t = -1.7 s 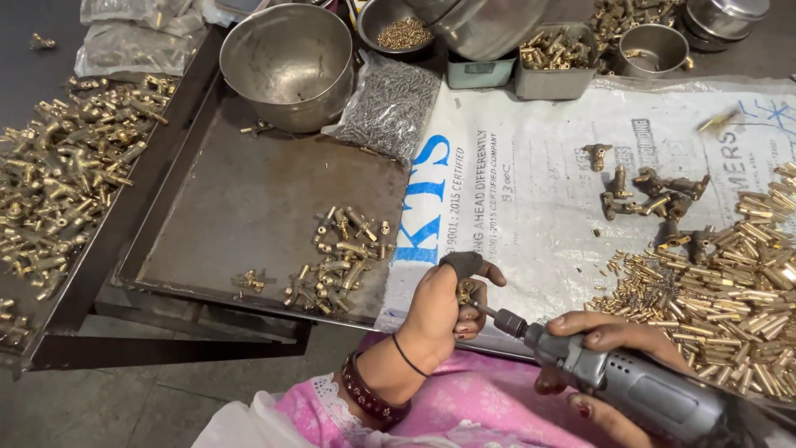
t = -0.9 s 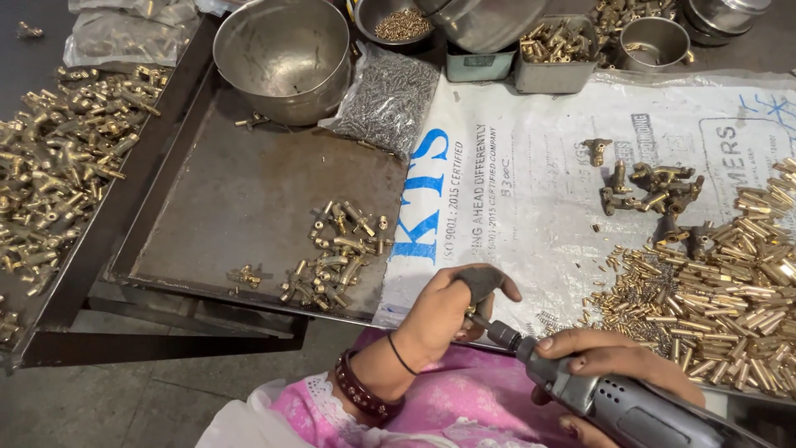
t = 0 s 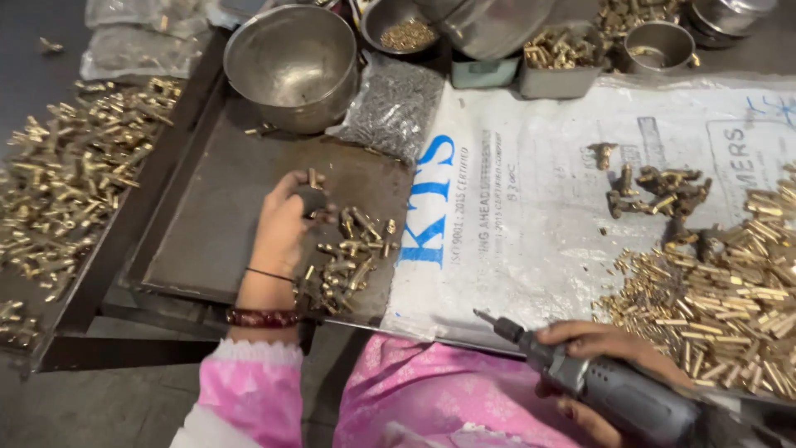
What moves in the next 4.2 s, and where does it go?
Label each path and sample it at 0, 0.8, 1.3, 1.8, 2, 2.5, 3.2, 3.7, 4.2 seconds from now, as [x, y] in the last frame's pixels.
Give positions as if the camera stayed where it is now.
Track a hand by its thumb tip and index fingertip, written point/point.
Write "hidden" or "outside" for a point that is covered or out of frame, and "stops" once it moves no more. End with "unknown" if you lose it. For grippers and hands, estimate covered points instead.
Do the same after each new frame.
grey electric screwdriver: [618, 388] [653, 381] [621, 412] [627, 420] [635, 409] [638, 404] [659, 395] [652, 397] [648, 388]
brass valve fitting: [313, 193] [472, 292] [473, 296] [476, 310] [473, 303] [471, 299] [473, 306] [474, 311] [305, 166]
left hand: [320, 202]/[332, 185] [474, 247]/[492, 293] [482, 260]/[499, 292] [492, 281]/[508, 307] [484, 267]/[503, 298] [481, 262]/[504, 293] [474, 278]/[507, 280] [477, 286]/[510, 289] [304, 193]/[312, 154]
right hand: [565, 393]/[573, 352] [586, 392]/[597, 338] [573, 408]/[574, 369] [592, 414]/[576, 379] [573, 408]/[585, 368] [571, 402]/[587, 364] [586, 406]/[603, 348] [582, 407]/[588, 359] [585, 399]/[593, 345]

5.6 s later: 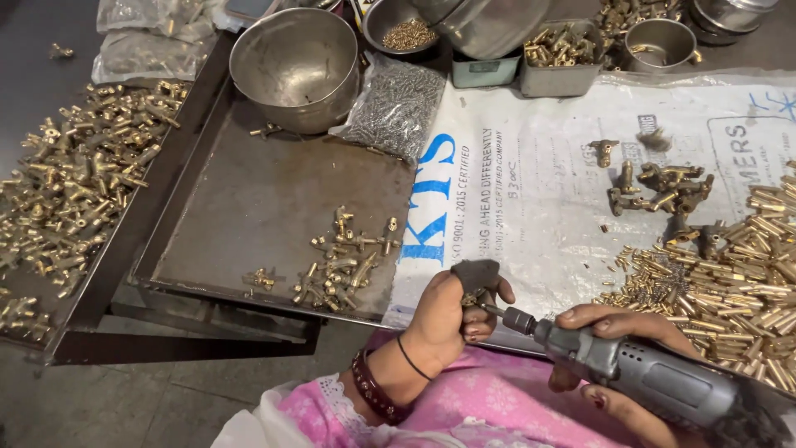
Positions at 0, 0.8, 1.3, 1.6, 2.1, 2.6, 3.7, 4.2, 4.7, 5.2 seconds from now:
grey electric screwdriver: [653, 376] [616, 420] [624, 419] [645, 398] [630, 402] [627, 387] [674, 377] [679, 379] [632, 349] [577, 297]
brass valve fitting: [474, 296] [474, 302] [475, 311] [285, 156] [243, 148] [243, 148] [243, 148] [243, 148] [243, 148] [216, 111]
brass valve fitting: hidden hidden hidden hidden [341, 219] [398, 246] [473, 310] [482, 318] hidden hidden
left hand: [484, 267]/[503, 299] [488, 267]/[512, 297] [494, 280]/[517, 305] [291, 194]/[304, 152] [326, 226]/[346, 208] [405, 235]/[411, 223] [474, 264]/[508, 285] [483, 280]/[513, 287] [313, 200]/[315, 177] [237, 155]/[202, 118]
right hand: [591, 387]/[600, 334] [606, 426]/[578, 388] [599, 422]/[583, 387] [582, 400]/[595, 360] [562, 404]/[577, 366] [570, 393]/[573, 351] [618, 400]/[619, 331] [616, 400]/[619, 334] [583, 370]/[586, 315] [550, 318]/[541, 284]

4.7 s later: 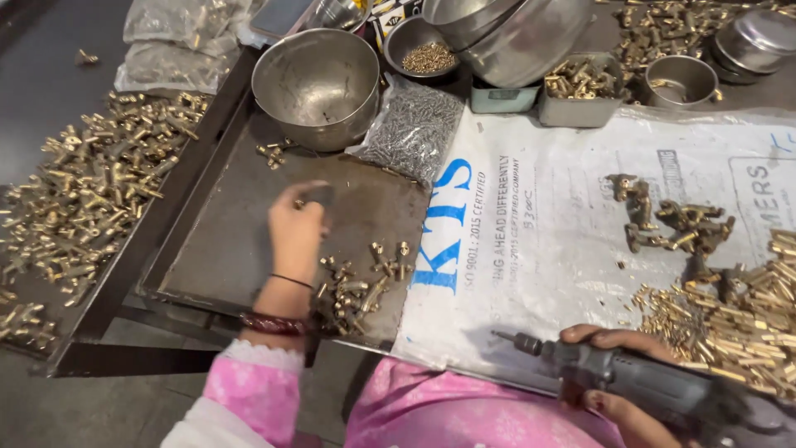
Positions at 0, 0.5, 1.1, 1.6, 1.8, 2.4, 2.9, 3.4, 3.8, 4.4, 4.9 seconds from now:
grey electric screwdriver: [647, 385] [587, 323] [587, 326] [596, 333] [595, 324] [644, 328] [666, 391] [674, 350] [675, 348] [645, 354] [612, 352]
brass valve fitting: [271, 154] [230, 120] hidden hidden hidden hidden hidden hidden hidden hidden hidden
brass valve fitting: [286, 144] [286, 144] [286, 144] [259, 135] [257, 137] [421, 251] [476, 292] [468, 304] [478, 305] hidden hidden
left hand: [320, 211]/[323, 187] [243, 159]/[210, 120] [83, 97]/[53, 74] [260, 162]/[252, 146] [252, 166]/[243, 155] [420, 219]/[430, 238] [480, 245]/[501, 287] [465, 256]/[497, 275] [468, 270]/[496, 275] [359, 232]/[359, 234] [329, 256]/[344, 233]
right hand: [595, 403]/[599, 346] [558, 343]/[550, 307] [560, 340]/[551, 304] [560, 351]/[557, 312] [566, 338]/[555, 307] [604, 352]/[605, 297] [601, 403]/[617, 342] [628, 368]/[617, 308] [630, 366]/[616, 307] [598, 373]/[597, 318] [570, 376]/[569, 320]

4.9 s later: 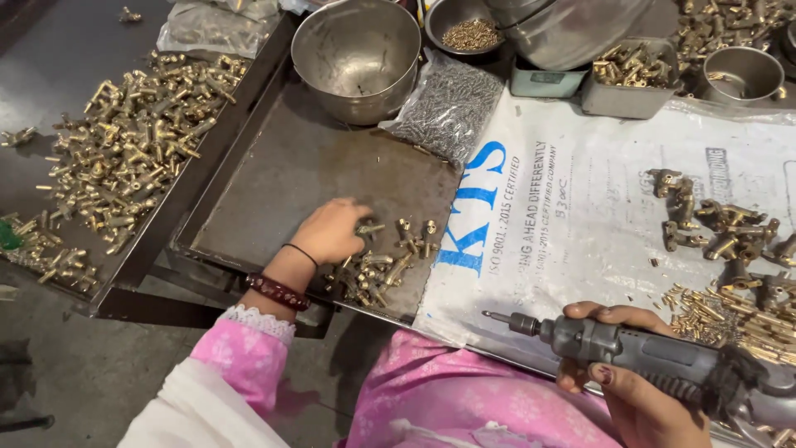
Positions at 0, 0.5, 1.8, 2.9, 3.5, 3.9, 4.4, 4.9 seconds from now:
grey electric screwdriver: [649, 357] [687, 376] [696, 407] [655, 377] [693, 393] [683, 408] [680, 414] [633, 435]
brass valve fitting: [367, 229] [495, 268] [498, 301] hidden hidden hidden hidden hidden
brass valve fitting: [293, 257] [293, 257] [293, 257] [349, 223] [511, 287] [506, 286] [513, 290] [519, 303]
left hand: [356, 237]/[373, 215] [499, 268]/[515, 258] [516, 272]/[540, 296] [350, 204]/[370, 210] [516, 250]/[515, 291] [508, 247]/[526, 287] [516, 247]/[533, 285] [530, 276]/[539, 305]
right hand: [600, 378]/[604, 321] [620, 387]/[640, 327] [612, 410]/[632, 356] [602, 393]/[613, 338] [618, 393]/[641, 341] [611, 401]/[630, 354] [605, 404]/[625, 361] outside/[590, 419]

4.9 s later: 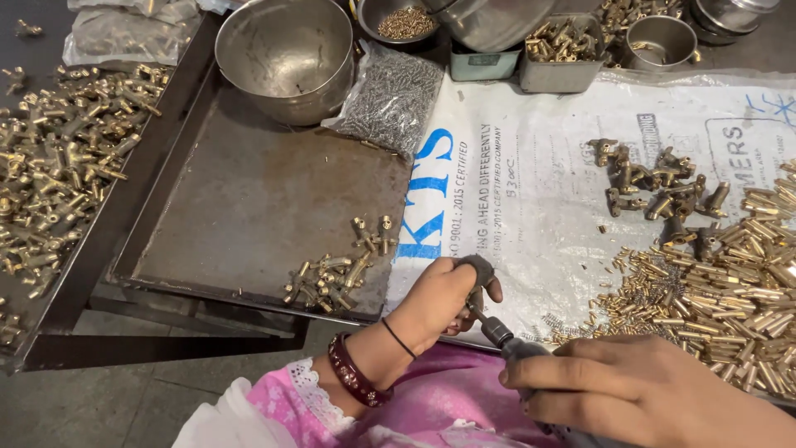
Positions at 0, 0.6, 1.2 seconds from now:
brass valve fitting: [473, 300] [446, 298] hidden
left hand: [483, 271]/[494, 299] [450, 260]/[462, 280] [357, 232]/[364, 206]
right hand: [583, 446]/[545, 407] [582, 439]/[543, 405] [583, 422]/[554, 391]

